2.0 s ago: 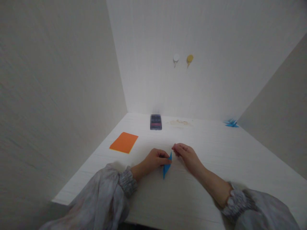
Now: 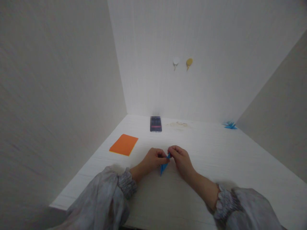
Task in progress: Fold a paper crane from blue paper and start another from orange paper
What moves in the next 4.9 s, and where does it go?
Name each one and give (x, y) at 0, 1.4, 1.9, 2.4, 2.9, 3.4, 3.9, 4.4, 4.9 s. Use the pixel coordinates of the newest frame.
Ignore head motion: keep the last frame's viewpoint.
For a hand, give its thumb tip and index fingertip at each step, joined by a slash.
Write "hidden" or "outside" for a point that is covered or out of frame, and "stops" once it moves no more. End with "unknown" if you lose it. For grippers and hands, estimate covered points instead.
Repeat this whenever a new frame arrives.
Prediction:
blue paper crane: (165, 164) (164, 162) (164, 162) (164, 163) (167, 157) (167, 153) stops
left hand: (171, 161)/(166, 162) (168, 157)/(164, 159) (169, 156)/(164, 159) (169, 157)/(165, 159) (166, 149)/(167, 156) (166, 149)/(168, 148) (165, 149)/(165, 146) (165, 150)/(164, 148) (166, 150)/(165, 149)
right hand: (170, 147)/(171, 151) (169, 148)/(168, 153) (167, 151)/(168, 155) (167, 152)/(170, 157) (169, 148)/(170, 154) (170, 149)/(171, 149) (169, 150)/(168, 152) (168, 151)/(168, 153) (169, 151)/(169, 149)

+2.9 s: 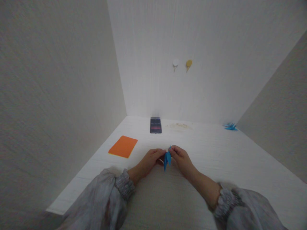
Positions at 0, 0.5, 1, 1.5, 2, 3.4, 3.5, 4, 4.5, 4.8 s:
left hand: (166, 150)/(167, 158) (166, 150)/(167, 149) (165, 150)/(165, 148) (165, 151)/(164, 149) (166, 151)/(165, 151) stops
right hand: (169, 149)/(170, 155) (170, 150)/(171, 151) (169, 151)/(168, 153) (168, 153)/(167, 155) (168, 152)/(169, 150) (169, 154)/(168, 154) (169, 155)/(168, 153) (168, 155)/(168, 151) (169, 153)/(168, 154) (168, 156)/(167, 153)

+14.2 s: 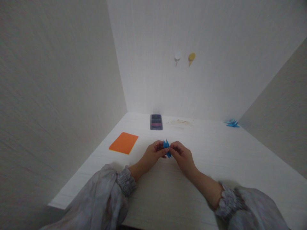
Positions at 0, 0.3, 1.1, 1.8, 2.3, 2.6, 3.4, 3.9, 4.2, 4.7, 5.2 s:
blue paper crane: (167, 148) (166, 148) (166, 149) (167, 155) (167, 155) (167, 156) (168, 161) (166, 158) stops
left hand: (169, 149)/(168, 147) (168, 149)/(165, 146) (168, 150)/(167, 148) (170, 155)/(169, 155) (169, 153)/(168, 154) (170, 153)/(168, 154) (172, 160)/(168, 158) (169, 156)/(167, 156) (169, 156)/(166, 156) (169, 157)/(166, 156) (171, 155)/(169, 155)

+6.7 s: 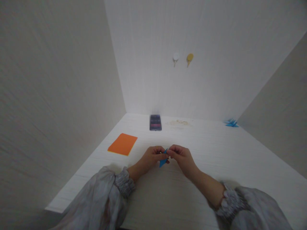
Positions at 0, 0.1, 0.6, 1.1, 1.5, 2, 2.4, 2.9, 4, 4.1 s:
blue paper crane: (164, 159) (163, 159) (164, 158) (164, 159) (163, 159) (164, 154) (166, 156) (165, 149) stops
left hand: (169, 155)/(168, 156) (169, 154)/(167, 155) (170, 156)/(168, 156) (169, 155)/(166, 156) (169, 156)/(166, 157) (169, 151)/(170, 153) (171, 158)/(171, 156) (164, 145)/(166, 149) (165, 153)/(166, 151) (165, 151)/(166, 151)
right hand: (168, 151)/(169, 155) (167, 151)/(168, 154) (169, 150)/(170, 155) (169, 148)/(168, 150) (167, 152)/(168, 155) (169, 148)/(169, 151) (169, 149)/(171, 153) (166, 156)/(165, 148) (170, 150)/(167, 151) (170, 150)/(167, 150)

